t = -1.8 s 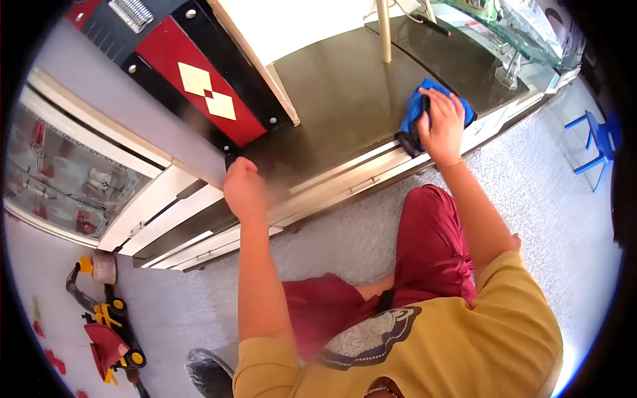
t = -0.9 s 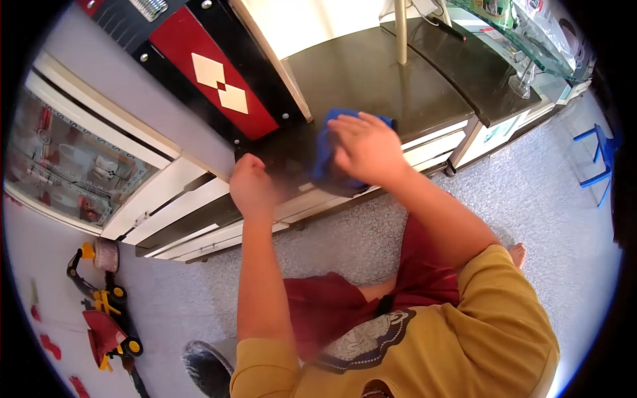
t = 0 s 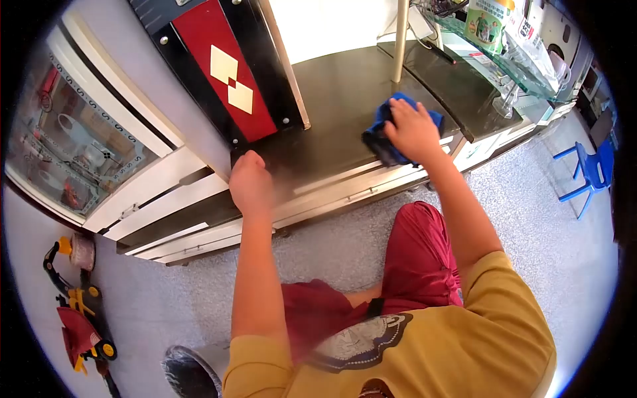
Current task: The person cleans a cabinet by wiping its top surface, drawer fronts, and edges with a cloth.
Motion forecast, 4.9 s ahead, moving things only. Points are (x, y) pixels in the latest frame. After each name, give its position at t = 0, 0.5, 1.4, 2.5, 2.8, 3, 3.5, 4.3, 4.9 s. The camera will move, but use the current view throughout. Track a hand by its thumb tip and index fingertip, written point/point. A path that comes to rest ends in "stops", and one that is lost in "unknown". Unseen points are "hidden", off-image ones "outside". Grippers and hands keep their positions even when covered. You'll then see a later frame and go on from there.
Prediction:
blue and gray cleaning cloth: (398, 131) (332, 150) (391, 127) (406, 169) (351, 195) (316, 208) (352, 189) (368, 184) (312, 205)
right hand: (387, 123)/(393, 106) (324, 155)/(323, 134) (383, 120)/(388, 100) (412, 187)/(409, 159) (344, 210)/(333, 191) (311, 227)/(297, 209) (353, 206)/(345, 184) (380, 194)/(369, 171) (307, 224)/(293, 202)

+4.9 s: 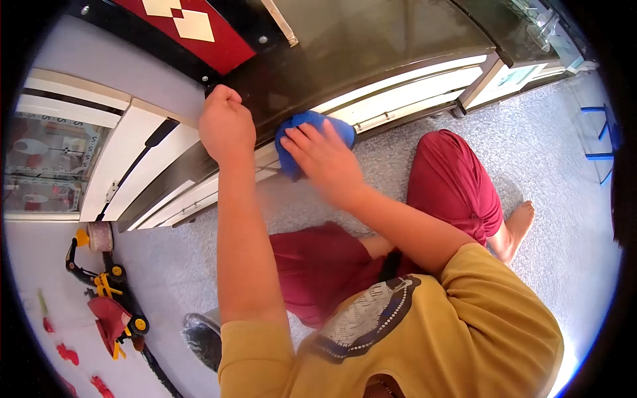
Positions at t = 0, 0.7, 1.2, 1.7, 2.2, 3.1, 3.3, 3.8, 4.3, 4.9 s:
blue and gray cleaning cloth: (311, 140) (422, 97) (435, 92) (322, 139) (370, 113) (446, 88) (449, 88) (454, 87) (455, 87) (441, 86)
right hand: (307, 164)/(285, 139) (444, 109)/(433, 77) (446, 112)/(442, 74) (317, 166)/(294, 145) (378, 127)/(359, 107) (460, 95)/(474, 61) (466, 88)/(480, 59) (468, 85)/(484, 61) (465, 91)/(481, 64) (444, 100)/(461, 64)

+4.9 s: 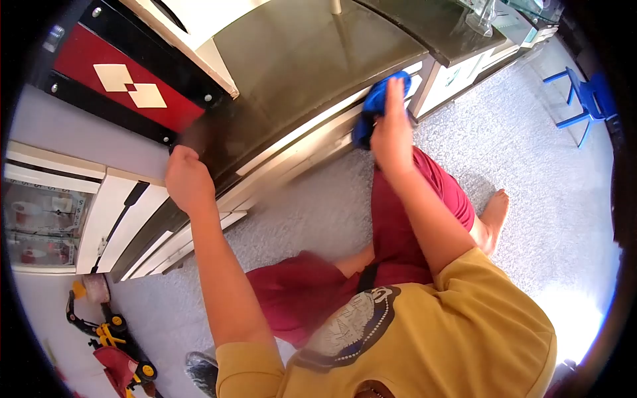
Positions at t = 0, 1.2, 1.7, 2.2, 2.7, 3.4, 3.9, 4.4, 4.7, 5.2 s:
blue and gray cleaning cloth: (378, 105) (256, 210) (178, 236) (152, 259) (186, 233) (170, 249) (173, 245) (146, 265) (138, 273) (150, 262)
left hand: (187, 159)/(192, 157) (235, 219)/(245, 203) (169, 229)/(163, 234) (139, 262)/(141, 264) (170, 232)/(169, 236) (154, 243)/(154, 247) (156, 243)/(157, 242) (132, 267)/(134, 270) (124, 276)/(128, 278) (137, 263)/(139, 265)
right hand: (384, 118)/(394, 79) (265, 242)/(235, 231) (198, 172)/(182, 171) stops

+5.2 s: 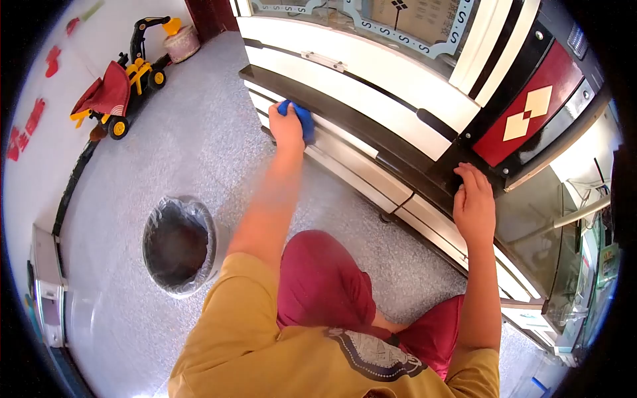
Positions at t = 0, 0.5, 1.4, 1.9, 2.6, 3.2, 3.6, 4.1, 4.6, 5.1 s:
blue and gray cleaning cloth: (297, 119) (252, 100) (336, 111) (484, 189) (465, 173) (522, 235) (501, 211) (455, 166) (516, 226) (538, 260)
left hand: (290, 104)/(285, 105) (243, 82)/(236, 89) (363, 128)/(367, 118) (480, 215)/(487, 197) (449, 197)/(459, 176) (509, 258)/(522, 245) (477, 228)/(490, 216) (421, 189)/(436, 171) (487, 242)/(503, 237) (526, 275)/(534, 270)
right hand: (465, 189)/(461, 172) (465, 188)/(460, 170) (465, 189)/(464, 174) (474, 219)/(497, 191) (452, 202)/(467, 179) (510, 262)/(528, 244) (483, 235)/(499, 213) (443, 194)/(447, 188) (502, 252)/(511, 240) (522, 277)/(536, 264)

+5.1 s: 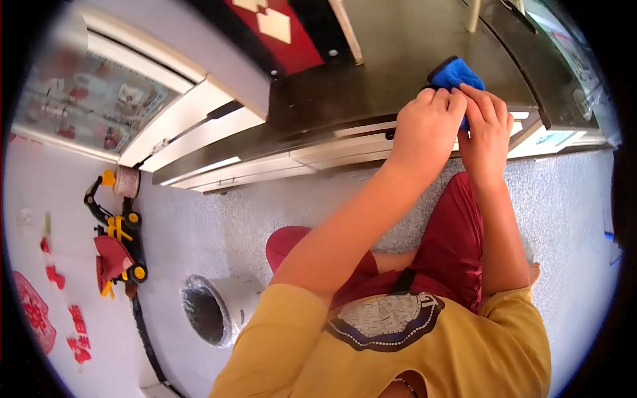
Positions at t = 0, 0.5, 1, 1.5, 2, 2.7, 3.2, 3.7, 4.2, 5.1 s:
blue and gray cleaning cloth: (455, 85) (335, 104) (270, 117) (345, 113) (344, 136) (333, 80) (361, 130) (372, 96) (377, 132) (415, 54)
left hand: (454, 116)/(456, 101) (321, 138)/(323, 117) (262, 160)/(255, 136) (328, 141)/(319, 109) (303, 115)/(285, 57) (275, 58)/(255, 41) (310, 188)/(332, 171) (295, 186)/(305, 167) (295, 187)/(305, 159) (253, 91)/(272, 87)
right hand: (463, 118)/(459, 91) (341, 129)/(335, 120) (269, 147)/(269, 143) (379, 147)/(362, 100) (383, 115)/(371, 82) (353, 29)/(344, 19) (399, 123)/(401, 98) (436, 31)/(429, 26) (386, 195)/(395, 152) unknown

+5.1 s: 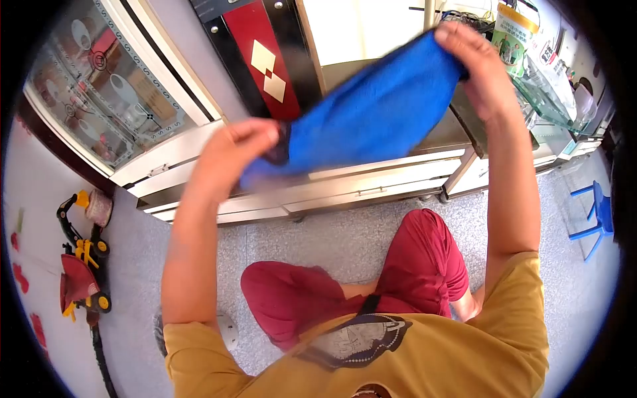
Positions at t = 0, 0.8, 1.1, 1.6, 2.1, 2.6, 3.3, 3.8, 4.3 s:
blue and gray cleaning cloth: (366, 114) (408, 168) (330, 58) (342, 150) (339, 163) (343, 136) (342, 133) (307, 141) (404, 140)
left hand: (275, 130)/(279, 131) (317, 203)/(315, 199) (225, 71)/(232, 54) (282, 194)/(284, 191) (313, 207)/(314, 200) (273, 154)/(270, 146) (299, 174)/(307, 165) (264, 174)/(269, 159) (256, 181)/(266, 172)
right hand: (438, 35)/(427, 33) (446, 61)/(432, 63) outside (398, 154)/(395, 153) (414, 159)/(409, 157) (404, 108)/(415, 95) (397, 94)/(404, 79) (296, 155)/(294, 140) (415, 164)/(395, 151)

